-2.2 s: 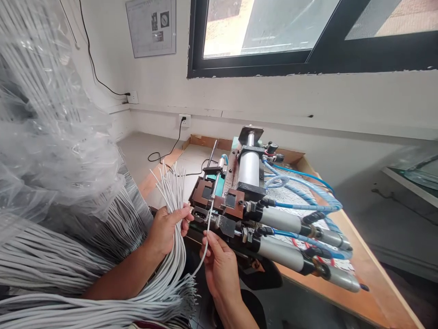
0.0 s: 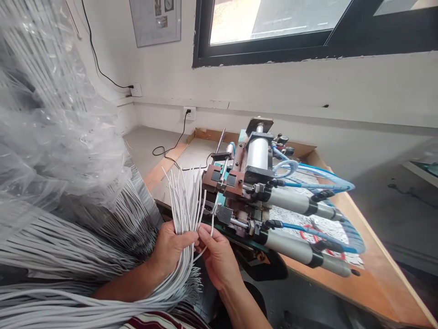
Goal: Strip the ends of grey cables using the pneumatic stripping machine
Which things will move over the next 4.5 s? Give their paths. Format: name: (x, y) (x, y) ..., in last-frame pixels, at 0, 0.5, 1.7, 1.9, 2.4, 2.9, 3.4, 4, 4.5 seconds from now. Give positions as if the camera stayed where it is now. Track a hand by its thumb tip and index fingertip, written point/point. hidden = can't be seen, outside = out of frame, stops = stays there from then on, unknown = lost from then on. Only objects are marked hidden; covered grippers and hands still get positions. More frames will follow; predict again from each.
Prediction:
bundle of grey cables: (184, 235) (187, 229) (186, 231) (186, 231) (187, 226) (187, 230) (181, 226) (177, 222) (180, 225)
small bunch of stripped grey cables: (211, 228) (232, 234) (233, 236) (224, 232) (234, 233) (234, 237) (232, 242) (219, 253) (205, 246)
left hand: (199, 232)/(198, 236) (200, 226)/(199, 230) (200, 229)/(198, 229) (202, 231)/(201, 230) (199, 220)/(198, 224) (201, 226)/(197, 225) (197, 218)/(195, 218) (196, 218)/(192, 216) (199, 222)/(196, 222)
right hand: (202, 228)/(197, 227) (212, 224)/(210, 226) (211, 226)/(208, 229) (204, 226)/(200, 228) (214, 221)/(214, 226) (210, 226)/(209, 227) (209, 234)/(205, 236) (198, 247)/(192, 254) (199, 247)/(188, 279)

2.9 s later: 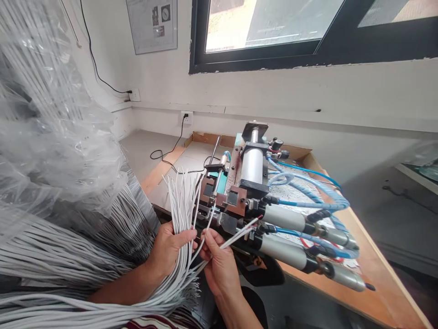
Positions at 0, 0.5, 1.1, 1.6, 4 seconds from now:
bundle of grey cables: (183, 235) (177, 231) (173, 227) (176, 230) (193, 229)
small bunch of stripped grey cables: (230, 241) (228, 247) (215, 258) (201, 251) hidden
left hand: (197, 231)/(193, 230) (193, 223)/(191, 222) (192, 222)/(188, 221) (194, 227)/(192, 227) (214, 235)/(214, 228)
right hand: (206, 230)/(205, 231) (205, 238)/(201, 241) (193, 252)/(188, 259) (195, 252)/(184, 285) (317, 251)/(313, 225)

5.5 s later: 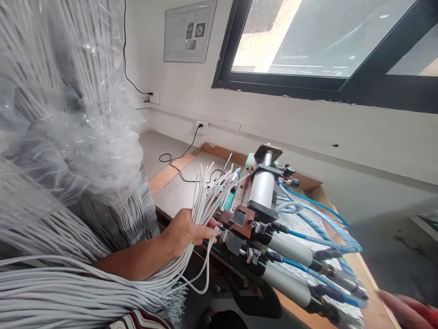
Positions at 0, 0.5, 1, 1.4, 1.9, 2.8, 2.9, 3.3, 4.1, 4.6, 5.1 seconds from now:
bundle of grey cables: (197, 225) (176, 247) (178, 246) (177, 254) (181, 245) (182, 244) (182, 244) (183, 243) (184, 244) (185, 247) (187, 252)
small bunch of stripped grey cables: hidden hidden hidden (194, 251) (210, 248) (227, 257) (227, 257) (231, 253) (233, 261) (230, 254) (229, 263)
left hand: (218, 234)/(215, 225) (197, 252)/(191, 244) (193, 240)/(192, 246) (192, 250)/(191, 255) (193, 241)/(191, 248) (197, 241)/(195, 245) (197, 239)/(194, 243) (199, 239)/(196, 241) (198, 239)/(197, 243) (200, 245)/(199, 246) (203, 256)/(199, 257)

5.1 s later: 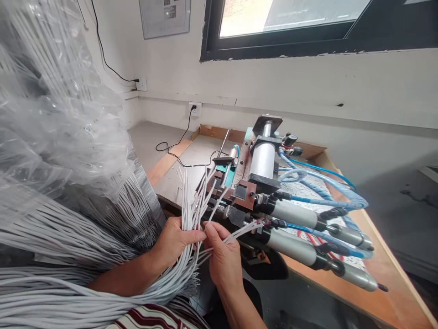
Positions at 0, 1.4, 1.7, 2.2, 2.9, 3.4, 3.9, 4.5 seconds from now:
bundle of grey cables: (190, 232) (180, 228) (178, 228) (176, 225) (181, 223) (191, 227) (187, 207) (188, 218)
small bunch of stripped grey cables: (233, 237) (234, 246) (230, 245) (223, 262) (236, 244) (224, 239) (239, 232) (234, 225)
left hand: (206, 234)/(202, 235) (192, 219)/(193, 231) (191, 217)/(191, 225) (191, 213)/(191, 223) (195, 214)/(193, 221) (208, 223)/(206, 223) (203, 198)/(201, 201) (210, 214)/(206, 212)
right hand: (207, 225)/(205, 225) (208, 238)/(205, 248) (206, 236)/(202, 241) (202, 256)/(195, 255) (215, 237)/(209, 241) (198, 237)/(192, 233) (216, 218)/(212, 220) (214, 215)/(206, 215)

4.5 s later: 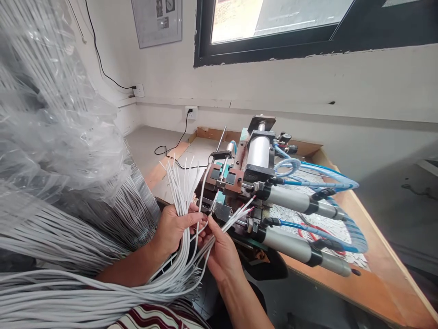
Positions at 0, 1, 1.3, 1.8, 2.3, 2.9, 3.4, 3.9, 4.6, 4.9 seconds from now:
bundle of grey cables: (183, 219) (178, 228) (177, 229) (182, 235) (177, 228) (179, 232) (179, 227) (180, 230) (185, 237) (187, 240)
small bunch of stripped grey cables: (228, 225) (231, 242) (210, 246) hidden hidden hidden hidden hidden hidden hidden
small bunch of stripped grey cables: hidden hidden hidden (207, 229) (209, 228) (207, 229) (221, 230) (215, 234) (226, 230) (223, 232)
left hand: (204, 214)/(201, 213) (189, 216)/(188, 222) (194, 222)/(188, 221) (196, 226)/(196, 230) (188, 218)/(189, 221) (194, 223)/(192, 226) (189, 216)/(191, 221) (195, 222)/(192, 227) unknown
right hand: (209, 216)/(202, 216) (207, 235)/(201, 238) (195, 247)/(193, 257) (206, 227)/(200, 225) (208, 229)/(204, 225) (206, 220)/(198, 221) (207, 222)/(205, 224) (196, 226)/(193, 224) (207, 219)/(207, 220) (204, 221)/(199, 222)

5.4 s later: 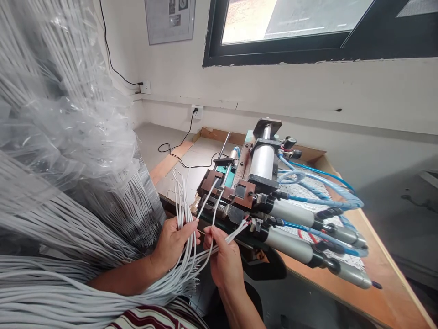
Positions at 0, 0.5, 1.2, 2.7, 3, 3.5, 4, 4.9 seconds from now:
bundle of grey cables: (186, 231) (185, 235) (184, 238) (182, 234) (186, 234) (175, 226) (179, 225) (204, 228)
small bunch of stripped grey cables: (231, 237) (232, 242) (231, 233) (222, 273) (224, 251) (222, 240) (226, 229) (241, 278)
left hand: (197, 221)/(197, 223) (197, 228)/(197, 228) (197, 232)/(198, 228) (198, 237)/(194, 239) (197, 242)/(192, 245) (181, 218)/(187, 222) (187, 218)/(192, 220) (210, 231)/(219, 219)
right hand: (213, 226)/(206, 231) (209, 229)/(205, 229) (212, 222)/(207, 223) (199, 260)/(200, 260) (205, 239)/(208, 239) (207, 227)/(209, 229) (207, 216)/(211, 218) (223, 263)/(223, 266)

